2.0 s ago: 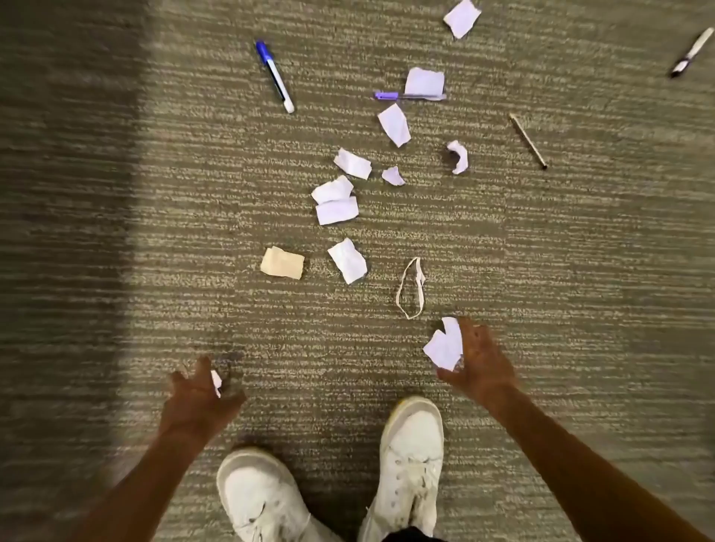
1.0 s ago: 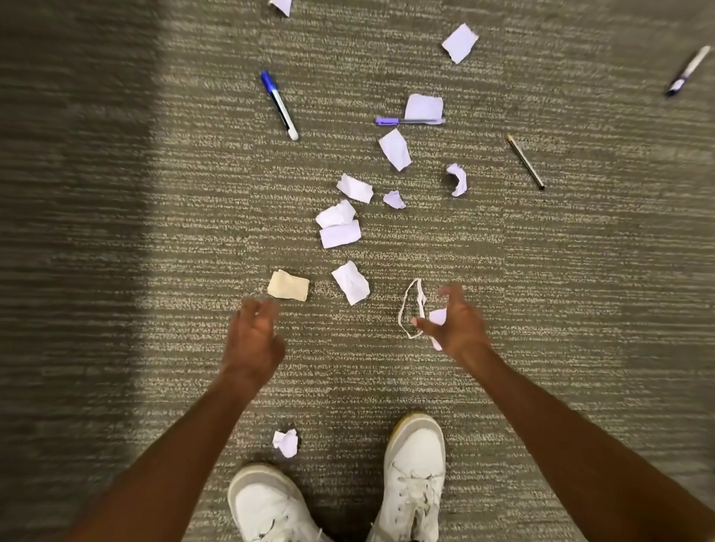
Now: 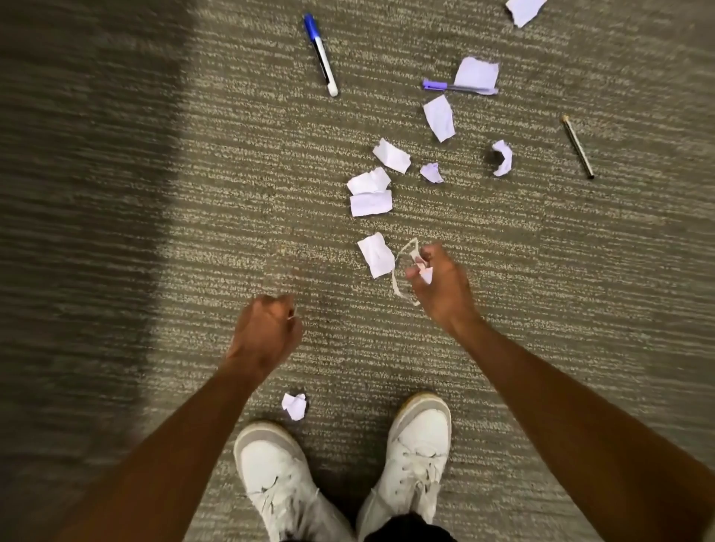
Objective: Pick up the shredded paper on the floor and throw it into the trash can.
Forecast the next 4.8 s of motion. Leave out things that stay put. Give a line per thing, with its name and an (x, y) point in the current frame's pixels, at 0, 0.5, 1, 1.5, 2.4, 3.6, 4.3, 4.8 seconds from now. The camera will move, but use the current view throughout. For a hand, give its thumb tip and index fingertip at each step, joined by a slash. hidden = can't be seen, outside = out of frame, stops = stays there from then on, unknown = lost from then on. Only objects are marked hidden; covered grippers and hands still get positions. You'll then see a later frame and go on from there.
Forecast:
tan paper scrap: (290, 314) (241, 406) hidden hidden (319, 206) hidden hidden hidden
white paper scrap: (377, 255) (377, 248) (406, 250) (462, 214) (435, 185) hidden hidden hidden
left hand: (298, 313)/(292, 313) (318, 402)/(301, 359) (287, 385)/(299, 399) (325, 268)/(334, 270) (370, 193)/(370, 199) unknown
right hand: (413, 268)/(417, 251) (363, 263)/(385, 235) (398, 262)/(405, 241) (462, 218)/(471, 205) (430, 188)/(437, 171) unknown

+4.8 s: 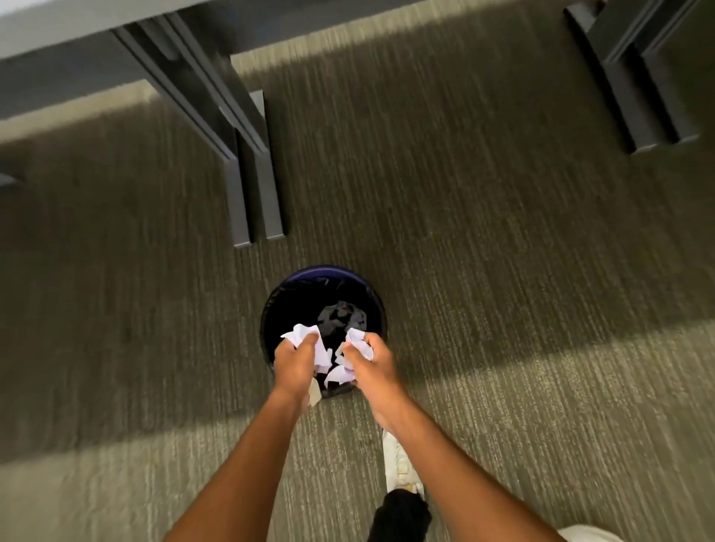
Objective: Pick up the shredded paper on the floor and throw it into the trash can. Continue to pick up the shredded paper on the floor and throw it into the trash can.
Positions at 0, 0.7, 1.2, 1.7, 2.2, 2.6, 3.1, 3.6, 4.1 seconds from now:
white paper scrap: (357, 343) (342, 304) hidden hidden hidden hidden hidden hidden hidden
left hand: (313, 335)/(319, 342) (312, 306)/(301, 310) (366, 308)/(356, 309) (694, 421)/(656, 402) outside outside outside outside outside
right hand: (344, 345)/(343, 339) (337, 333)/(343, 316) (432, 335)/(433, 325) outside outside outside outside outside outside

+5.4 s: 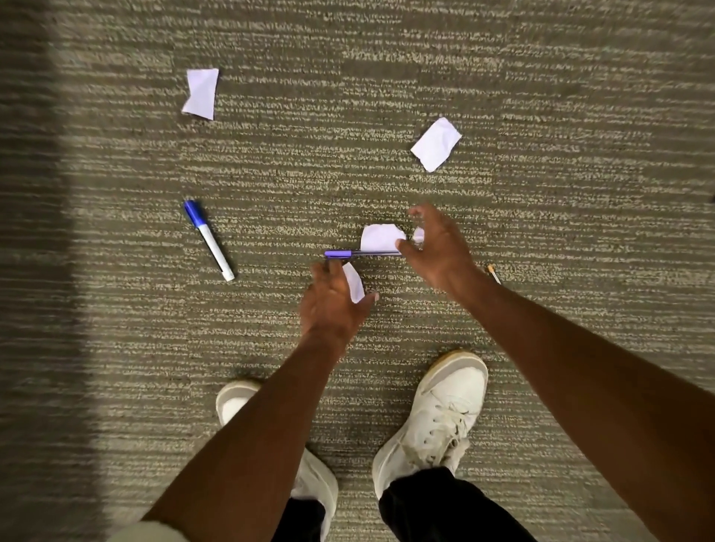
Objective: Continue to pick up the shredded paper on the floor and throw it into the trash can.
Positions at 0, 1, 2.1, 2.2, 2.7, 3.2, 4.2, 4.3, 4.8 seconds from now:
white paper scrap: (382, 238) (451, 174) (438, 143) (415, 112) (381, 95) (469, 141) hidden hidden hidden
white paper scrap: (436, 144) (436, 144) (436, 144) (436, 144) (368, 83) (424, 172) hidden hidden hidden
white paper scrap: (201, 93) (201, 93) (224, 150) (214, 145) (198, 165) (196, 195) hidden hidden hidden
left hand: (375, 291)/(333, 256) (253, 203)/(266, 207) (223, 150)/(222, 177) (209, 148)/(213, 172) (192, 169)/(195, 191) (187, 200)/(178, 238) unknown
right hand: (400, 240)/(411, 210) (422, 161)/(434, 174) (412, 144)/(431, 122) (388, 117)/(408, 78) (391, 104)/(379, 87) (443, 119)/(427, 143) unknown

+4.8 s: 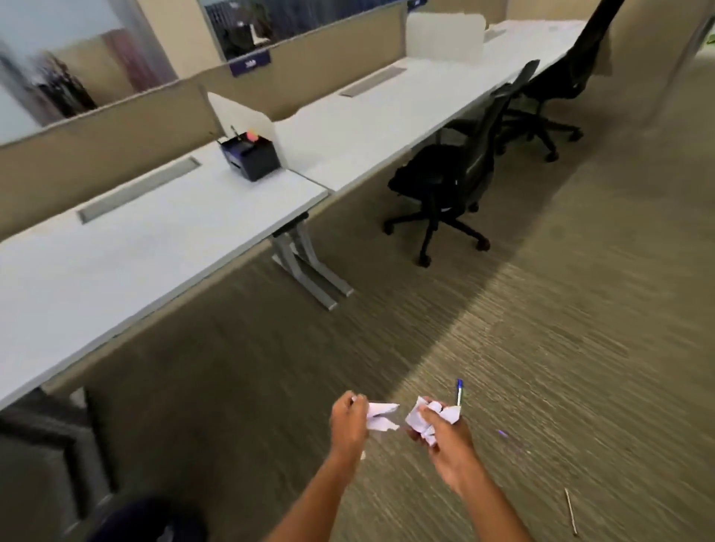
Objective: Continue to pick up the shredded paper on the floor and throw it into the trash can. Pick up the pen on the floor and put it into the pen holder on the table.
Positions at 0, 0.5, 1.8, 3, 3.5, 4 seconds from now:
white paper scrap: (381, 424) (143, 513) hidden hidden hidden hidden
white paper scrap: (449, 413) (196, 454) hidden hidden hidden hidden
white paper scrap: (421, 419) (167, 475) outside hidden hidden hidden
white paper scrap: (381, 409) (113, 485) outside hidden hidden hidden
left hand: (361, 403)/(366, 407) (119, 495)/(111, 496) outside (116, 500)/(116, 504) (247, 496)/(242, 505) (388, 487)/(388, 493)
right hand: (418, 410)/(416, 400) (168, 466)/(168, 458) outside/(29, 534) (130, 486)/(136, 476) (316, 522)/(316, 512) outside

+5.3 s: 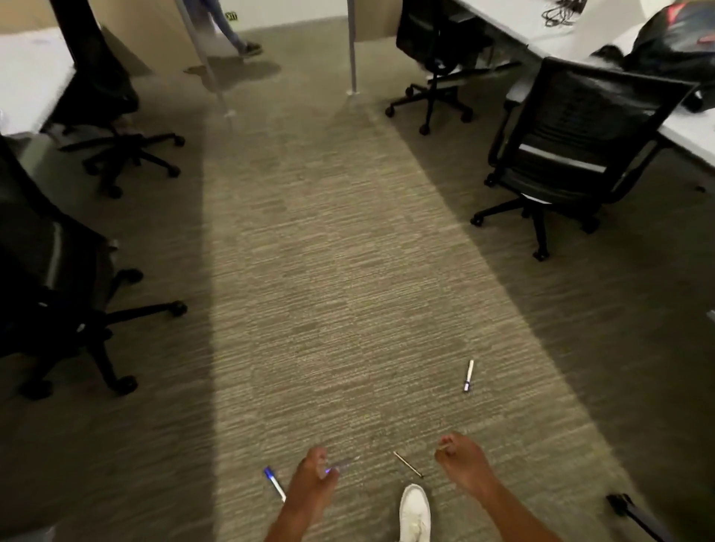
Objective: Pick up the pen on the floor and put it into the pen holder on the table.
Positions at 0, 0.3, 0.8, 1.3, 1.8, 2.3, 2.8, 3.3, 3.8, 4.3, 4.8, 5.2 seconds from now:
blue-capped white marker: (275, 484) (275, 484) (275, 484) (275, 484) (275, 484) (275, 484) (275, 484) (275, 484) (272, 480) (289, 468) (339, 406) (381, 384)
clear pen with purple cap: (340, 465) (340, 465) (340, 465) (340, 465) (351, 462) (350, 461) (345, 456) (310, 445) (277, 479) (290, 469) (338, 408) (379, 384)
thin pen with orange tip: (408, 464) (408, 464) (408, 464) (408, 464) (403, 461) (394, 442) (402, 447) (392, 408) (406, 408) (433, 406) (443, 388) (463, 379)
left hand: (334, 473)/(329, 458) (370, 420)/(363, 412) (358, 459)/(356, 458) (353, 459)/(350, 453) (346, 457)/(346, 453) (345, 459)/(342, 452) (347, 457)/(340, 453) (308, 448)/(305, 446) (282, 477)/(277, 482) (300, 465)/(292, 474) (346, 408)/(342, 407) (384, 390)/(383, 390)
right hand: (440, 458)/(437, 453) (425, 416)/(426, 410) (415, 445)/(414, 443) (405, 459)/(407, 457) (403, 457)/(404, 458) (392, 444)/(393, 441) (396, 446)/(398, 443) (393, 414)/(390, 412) (407, 413)/(405, 410) (432, 408)/(430, 406) (441, 389)/(440, 388) (455, 383)/(460, 381)

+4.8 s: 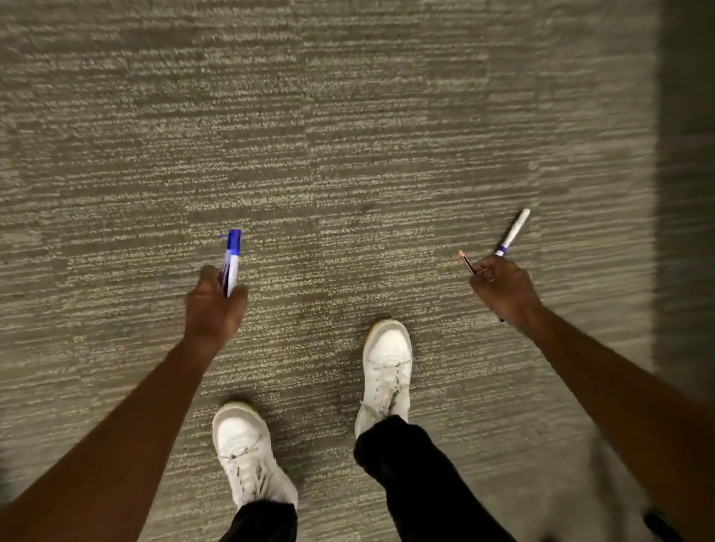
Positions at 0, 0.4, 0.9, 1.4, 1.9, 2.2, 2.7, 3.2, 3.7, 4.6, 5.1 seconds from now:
blue-capped white marker: (232, 264) (340, 225) (347, 248) (368, 251) (702, 244) hidden hidden hidden hidden hidden hidden
clear pen with purple cap: (225, 274) (338, 227) (345, 251) (370, 257) hidden hidden hidden hidden hidden hidden hidden
thin pen with orange tip: (474, 272) (506, 247) (512, 248) (530, 271) outside hidden hidden hidden hidden hidden hidden
white pen with dark blue bands: (512, 235) (514, 231) (504, 229) (470, 254) outside hidden hidden hidden hidden hidden hidden
left hand: (241, 283)/(227, 283) (341, 248)/(340, 245) (347, 268)/(348, 265) (370, 282)/(376, 284) outside unknown
right hand: (472, 277)/(470, 272) (491, 255)/(498, 251) (491, 255)/(502, 256) (509, 273)/(508, 264) outside unknown

